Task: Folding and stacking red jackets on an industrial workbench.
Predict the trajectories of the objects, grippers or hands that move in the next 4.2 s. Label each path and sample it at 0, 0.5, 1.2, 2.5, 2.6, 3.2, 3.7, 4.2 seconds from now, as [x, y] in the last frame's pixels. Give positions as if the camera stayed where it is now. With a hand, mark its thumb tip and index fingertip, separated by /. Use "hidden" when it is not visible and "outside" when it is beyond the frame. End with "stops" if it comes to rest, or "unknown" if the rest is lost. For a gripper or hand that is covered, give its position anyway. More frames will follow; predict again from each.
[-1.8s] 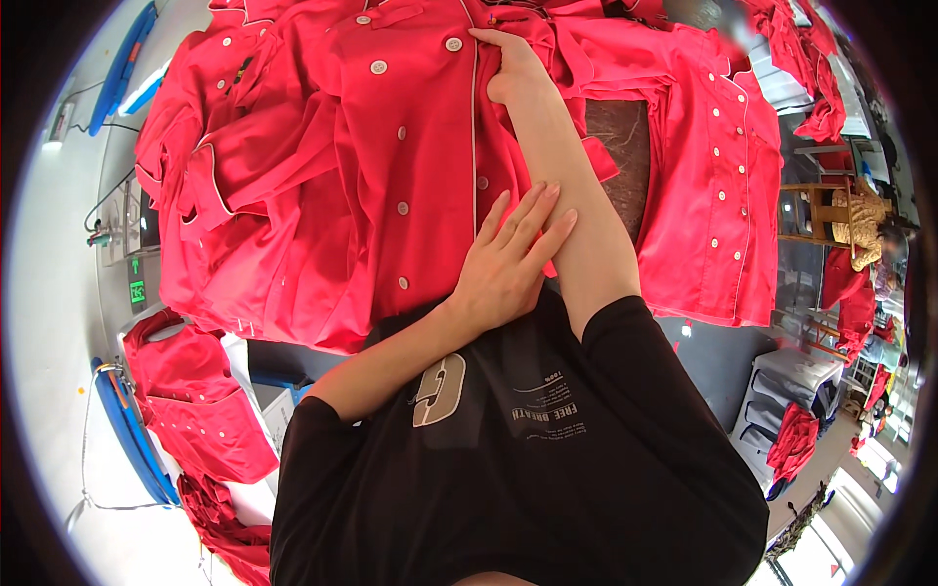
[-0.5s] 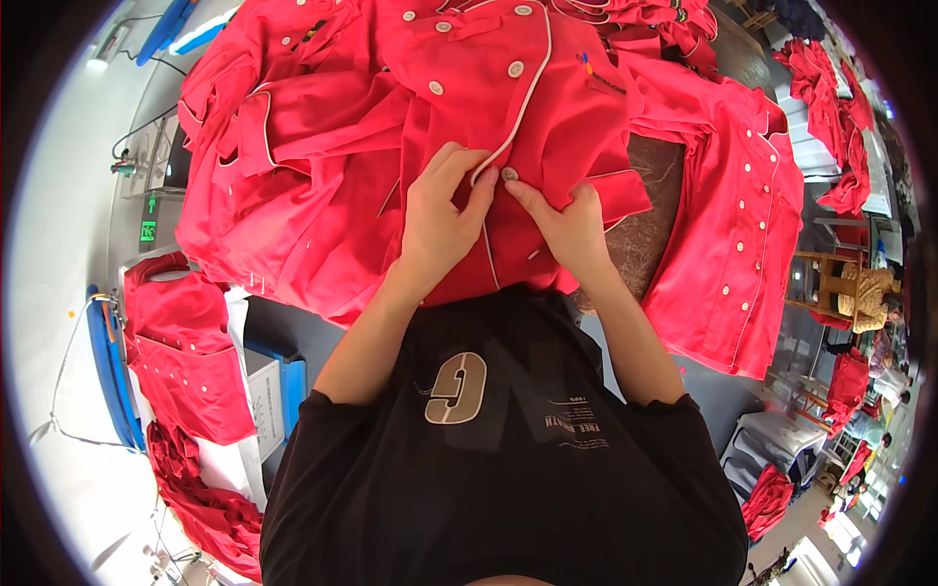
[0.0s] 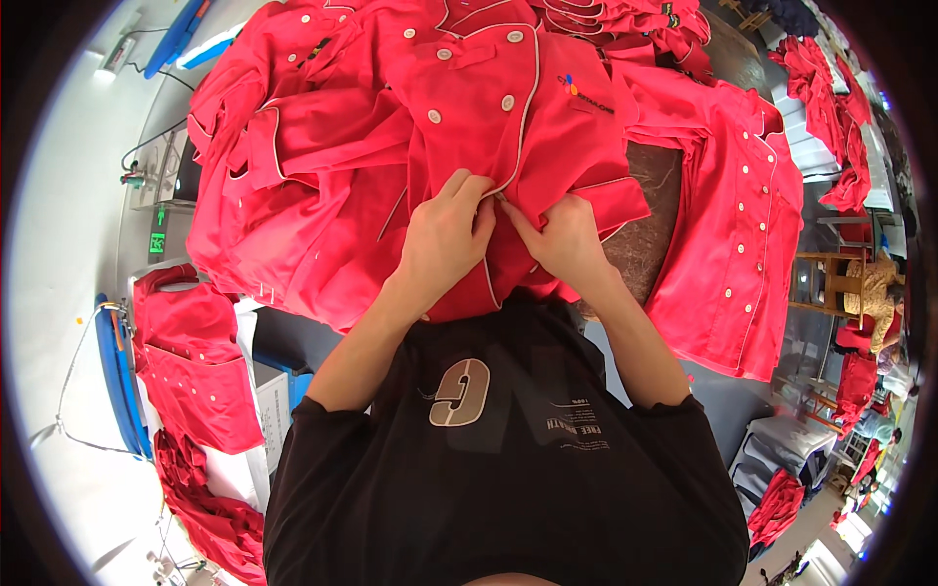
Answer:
red chef jacket with white piping: [476, 161] [480, 151] [477, 146] [472, 126] [470, 128] [466, 166] [449, 171] [481, 194]
left hand: [485, 202]/[490, 187] [491, 209]/[501, 179] [475, 202]/[479, 195] [446, 169]/[452, 149] [452, 168]/[461, 146] [432, 236]/[433, 211] [390, 261]/[409, 218] [443, 286]/[446, 274]
right hand: [507, 208]/[517, 205] [507, 203]/[517, 196] [480, 196]/[509, 218] [480, 163]/[471, 177] [481, 161]/[473, 175] [471, 272]/[482, 255] [517, 175]/[508, 150] [497, 317]/[500, 291]

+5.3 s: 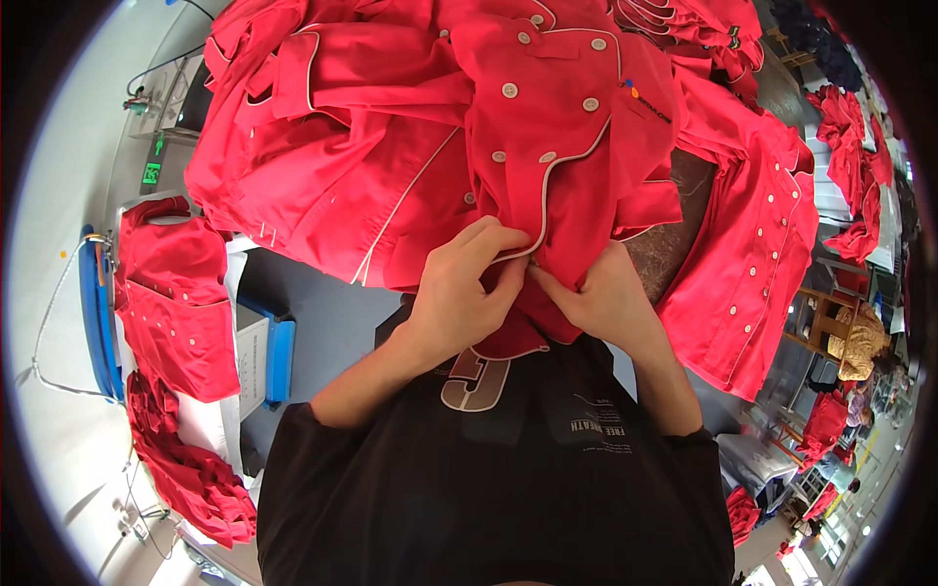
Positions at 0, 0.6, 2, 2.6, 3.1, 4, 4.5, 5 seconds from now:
red chef jacket with white piping: [545, 161] [544, 160] [542, 153] [544, 145] [541, 136] [524, 117] [563, 160] [562, 180]
left hand: [518, 259]/[525, 244] [513, 247]/[517, 225] [509, 244]/[517, 223] [501, 232]/[510, 218] [502, 173]/[503, 149] [393, 97]/[398, 92] [455, 150]/[455, 156] [469, 278]/[481, 251]
right hand: [541, 277]/[542, 256] [530, 254]/[563, 264] [519, 240]/[519, 235] [519, 216]/[526, 229] [563, 151]/[555, 148] [559, 168]/[565, 147] [578, 292]/[570, 252] [539, 339]/[544, 290]

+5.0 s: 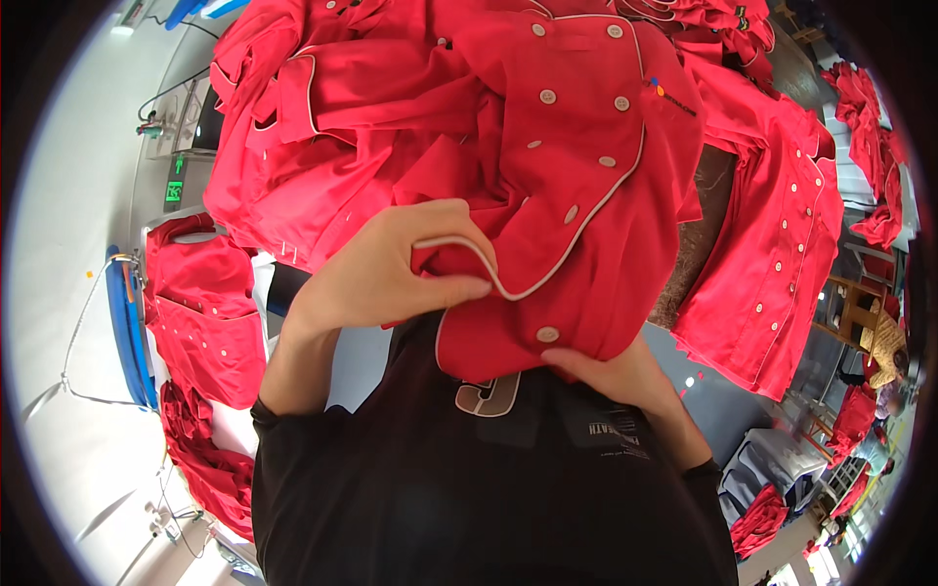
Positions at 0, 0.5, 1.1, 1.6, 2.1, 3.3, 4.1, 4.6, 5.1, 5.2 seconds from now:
red chef jacket with white piping: [564, 190] [555, 193] [574, 183] [579, 182] [584, 181] [572, 159] [571, 158] [570, 153] [572, 147] [577, 147]
left hand: [472, 299]/[482, 272] [478, 285]/[479, 266] [494, 285]/[509, 252] [489, 271]/[509, 236] [513, 274]/[538, 238] [521, 257]/[534, 244] [522, 226]/[520, 195] [516, 229]/[525, 204] [503, 243]/[531, 184] [498, 250]/[526, 194]
right hand: [549, 353]/[555, 302] [551, 358]/[560, 299] [571, 268]/[584, 221] [553, 278]/[562, 222] [554, 277]/[566, 225] [542, 228]/[542, 208] [561, 206]/[566, 176] [568, 199]/[572, 168] [565, 200]/[573, 163] [559, 203]/[568, 167]

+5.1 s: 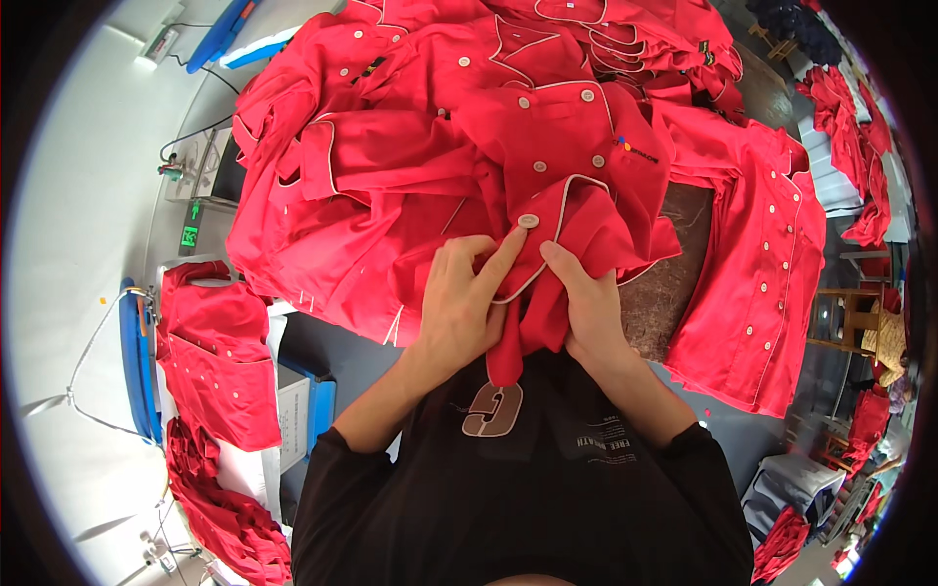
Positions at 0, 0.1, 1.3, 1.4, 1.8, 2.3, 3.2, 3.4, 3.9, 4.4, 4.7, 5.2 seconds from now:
red chef jacket with white piping: [554, 202] [558, 201] [515, 229] [515, 236] [557, 222] [536, 180] [735, 139] [802, 231] [798, 474] [808, 336] [752, 255] [754, 238]
left hand: [500, 288]/[521, 235] [496, 293]/[517, 243] [513, 247]/[516, 207] [509, 247]/[505, 193] [561, 264]/[596, 168] outside/[473, 56] unknown
right hand: [550, 247]/[556, 216] [546, 250]/[552, 219] [564, 191]/[573, 190] [575, 193]/[586, 194] [685, 141]/[690, 139] [616, 235]/[605, 122] [737, 375]/[731, 302] unknown

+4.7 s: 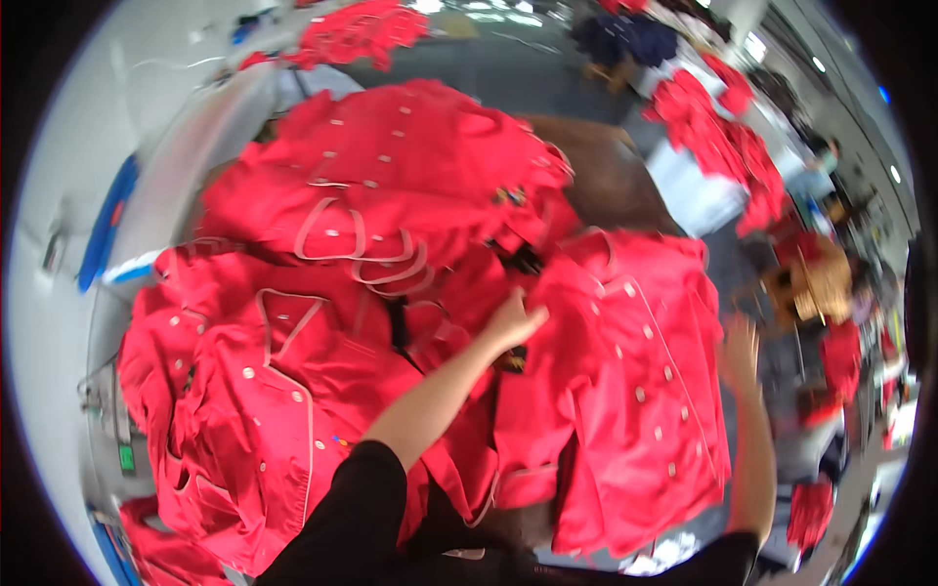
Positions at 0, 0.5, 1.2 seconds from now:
red chef jacket with white piping: [623, 388] [624, 358] [635, 363]
left hand: [541, 308]/[518, 289] [487, 319]/[475, 301] [478, 499]/[472, 481]
right hand: [716, 338]/[729, 314] [650, 474]/[664, 448] [581, 482]/[616, 453]

